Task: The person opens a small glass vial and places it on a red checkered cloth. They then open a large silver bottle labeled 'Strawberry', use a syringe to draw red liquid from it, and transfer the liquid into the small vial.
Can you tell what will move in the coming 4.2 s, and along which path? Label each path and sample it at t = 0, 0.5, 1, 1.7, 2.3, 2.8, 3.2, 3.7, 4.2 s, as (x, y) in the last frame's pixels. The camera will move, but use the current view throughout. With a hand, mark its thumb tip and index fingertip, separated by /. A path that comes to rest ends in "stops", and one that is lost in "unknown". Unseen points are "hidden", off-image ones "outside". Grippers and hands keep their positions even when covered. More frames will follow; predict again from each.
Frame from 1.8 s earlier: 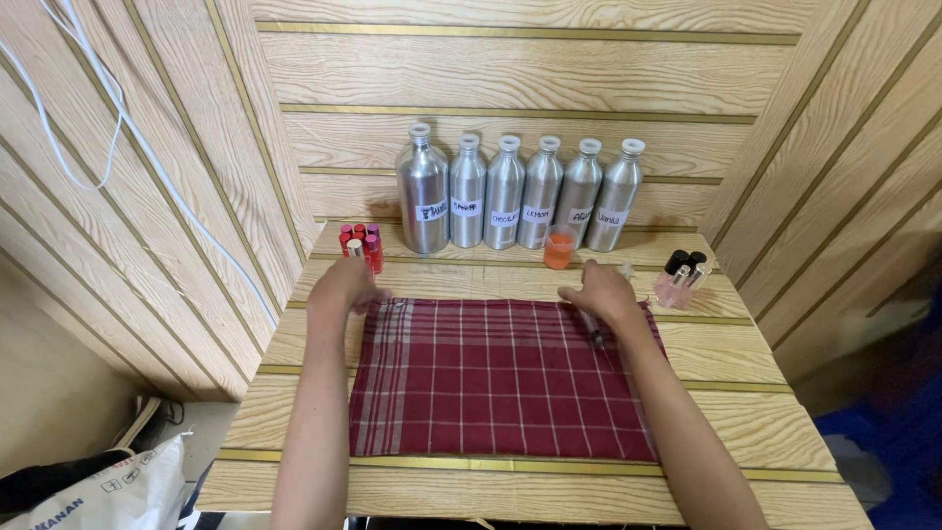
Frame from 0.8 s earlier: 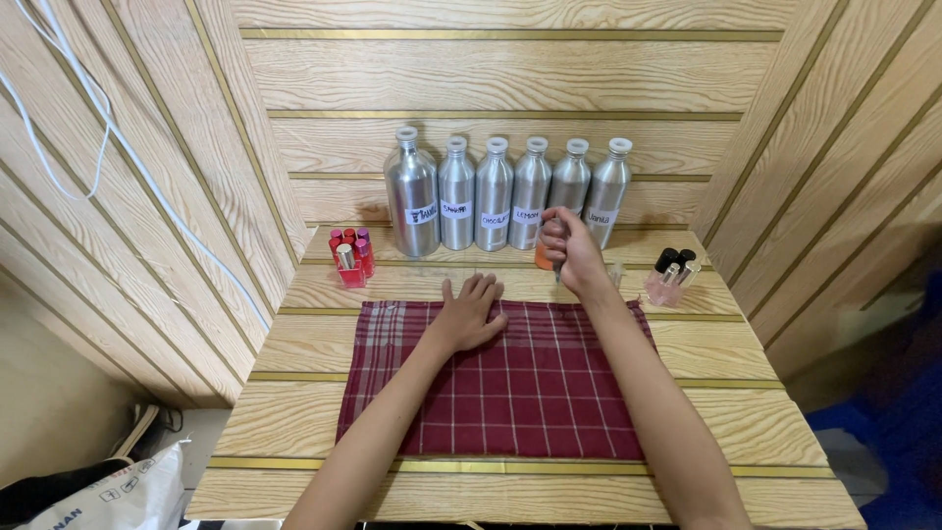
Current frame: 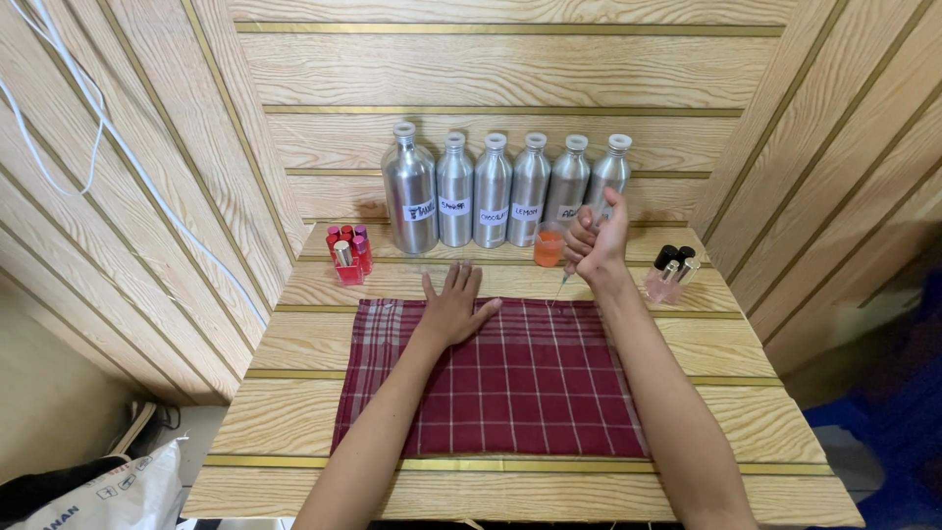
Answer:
clear plastic syringe with needle: (575, 253) (572, 241) (568, 250) (570, 251) (559, 249) (565, 252) (562, 252) (553, 246) (562, 254)
right hand: (606, 190)/(589, 224) (599, 199)/(578, 205) (589, 188)/(566, 211) (587, 200)/(575, 214) (565, 197)/(549, 200) (598, 191)/(569, 231) (584, 204)/(568, 216) (563, 203)/(547, 205) (586, 191)/(563, 227)

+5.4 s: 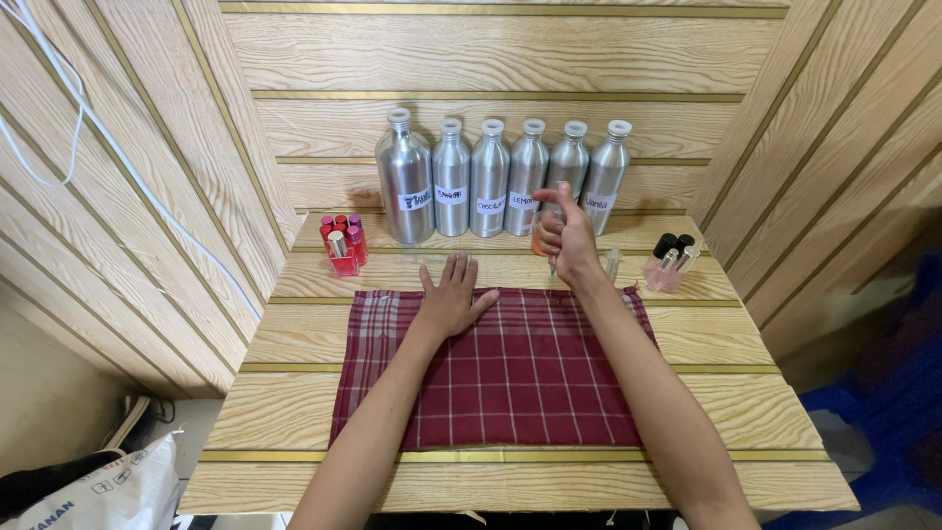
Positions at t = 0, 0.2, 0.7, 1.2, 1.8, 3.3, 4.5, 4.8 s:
right hand: (564, 183)/(534, 194) (582, 181)/(561, 220) (590, 177)/(566, 224) (569, 200)/(558, 202) (556, 194)/(537, 193) (584, 194)/(574, 214) (598, 178)/(567, 219) (582, 193)/(570, 211)

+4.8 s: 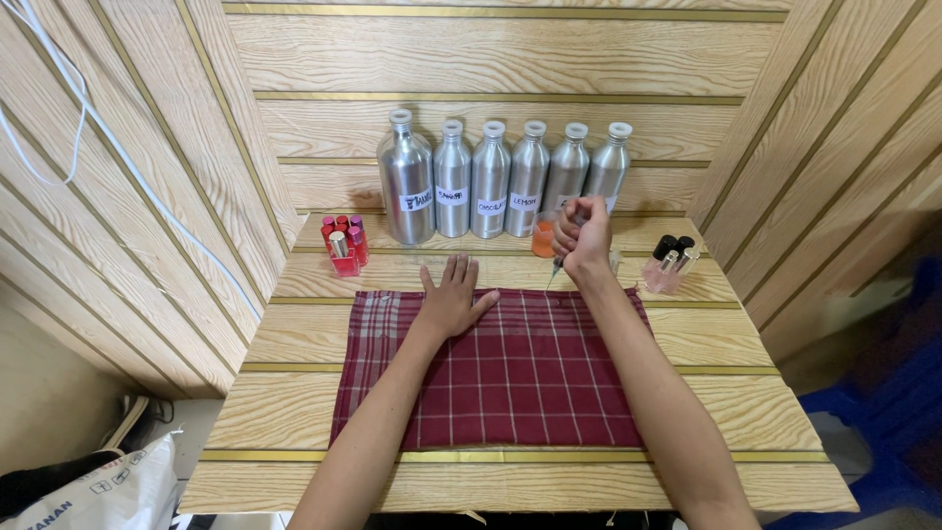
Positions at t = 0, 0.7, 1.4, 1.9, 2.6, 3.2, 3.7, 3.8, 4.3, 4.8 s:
right hand: (582, 194)/(569, 212) (574, 193)/(558, 191) (586, 191)/(567, 210) (589, 201)/(565, 198) (565, 235)/(575, 210) (565, 235)/(579, 214) (566, 233)/(575, 217) (565, 234)/(574, 218) (566, 234)/(576, 218) (567, 249)/(579, 234)

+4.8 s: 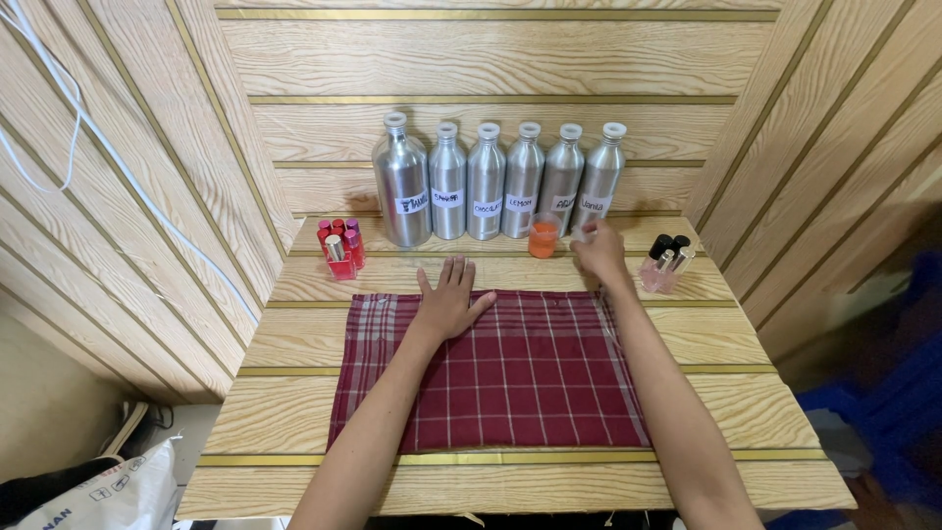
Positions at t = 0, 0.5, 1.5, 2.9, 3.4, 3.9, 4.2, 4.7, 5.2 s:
clear plastic syringe with needle: (580, 240) (581, 248) (583, 265) stops
small glass vial with silver cap: (674, 271) (674, 271) (674, 271) (679, 267) (660, 246) (559, 253) (539, 264) (664, 274) (666, 275)
left hand: (497, 293)/(472, 268) (497, 293)/(473, 268) (497, 292)/(472, 267) (493, 294)/(471, 261) (493, 293)/(470, 259) (504, 292)/(493, 251) (512, 296)/(504, 255) (503, 299)/(487, 274) (506, 297)/(489, 272)
right hand: (565, 250)/(576, 235) (574, 259)/(577, 244) (690, 243)/(691, 248) (689, 239)/(700, 248) (679, 220)/(675, 223) (580, 230)/(580, 234) (556, 242)/(559, 245) (672, 253)/(675, 255) (673, 260)/(677, 255)

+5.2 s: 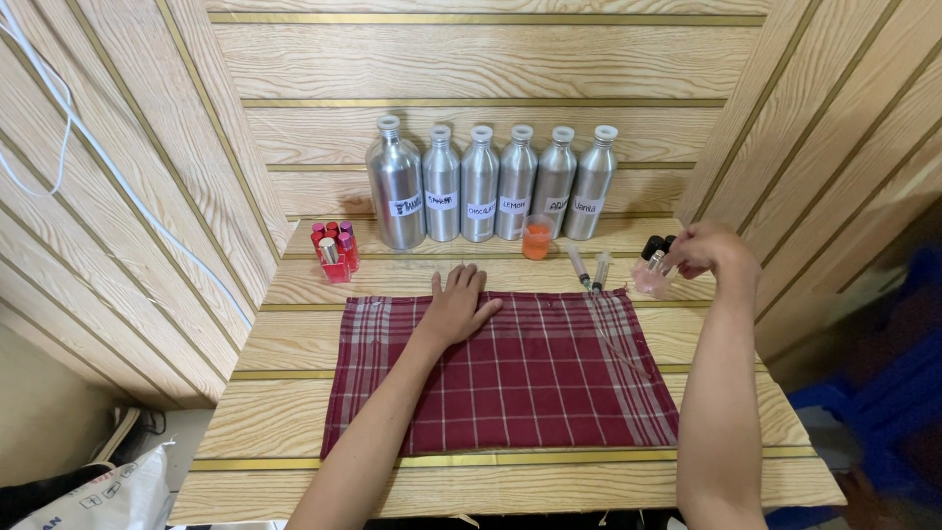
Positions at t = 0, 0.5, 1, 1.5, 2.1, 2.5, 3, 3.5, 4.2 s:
small clear glass vial: (648, 274) (648, 274) (648, 271) (621, 257) (611, 258) (609, 257) (609, 258) (594, 256) (526, 277)
small silver vial cap: (655, 261) (655, 261) (658, 254) (630, 241) (622, 242) (617, 242) (616, 243) (601, 241) (536, 261)
left hand: (503, 300)/(485, 275) (503, 300)/(485, 276) (503, 300)/(486, 276) (503, 300)/(486, 276) (503, 301)/(485, 276) (503, 300)/(485, 275) (504, 300)/(486, 276) (502, 303)/(488, 273) (512, 303)/(510, 270)
right hand: (668, 261)/(672, 256) (657, 263)/(665, 256) (654, 262)/(663, 258) (624, 245)/(635, 239) (619, 242)/(626, 237) (616, 242)/(622, 236) (614, 243)/(621, 237) (600, 235)/(606, 229) (540, 257)/(535, 251)

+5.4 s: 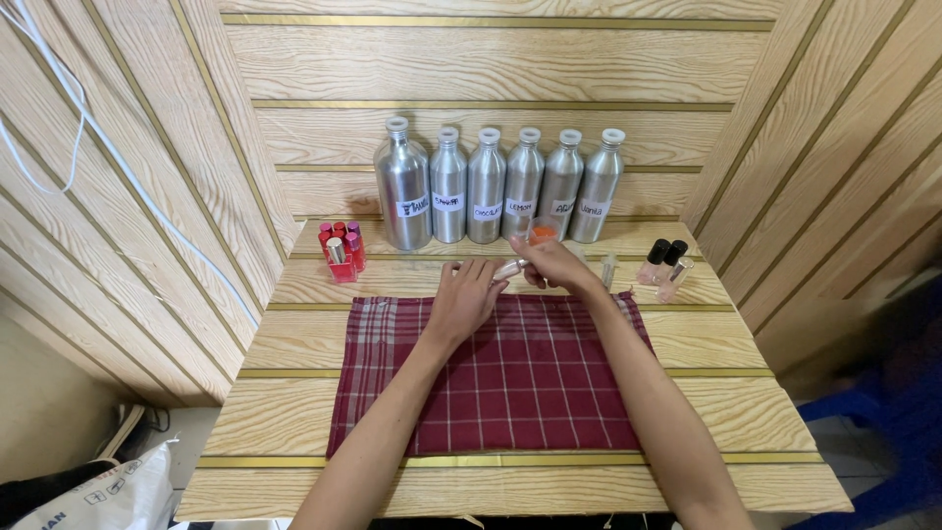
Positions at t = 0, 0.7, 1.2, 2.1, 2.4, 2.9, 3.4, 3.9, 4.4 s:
small clear glass vial: (505, 272) (502, 273) (495, 268) (489, 264) (488, 264) (469, 255) (479, 256) (482, 275) (485, 285)
small silver vial cap: (520, 265) (515, 266) (509, 260) (512, 254) (510, 256) (521, 253) (566, 231) (567, 244) (568, 246)
left hand: (505, 286)/(505, 262) (499, 275)/(497, 271) (498, 277)/(492, 260) (492, 273)/(485, 257) (491, 272)/(485, 257) (475, 260)/(465, 250) (481, 265)/(476, 242) (492, 288)/(481, 270) (496, 296)/(482, 281)
right hand: (508, 238)/(529, 274) (511, 274)/(521, 270) (505, 240)/(507, 262) (504, 260)/(500, 247) (503, 252)/(499, 253) (511, 263)/(513, 250) (552, 231)/(563, 222) (562, 251)/(567, 245) (562, 254)/(571, 240)

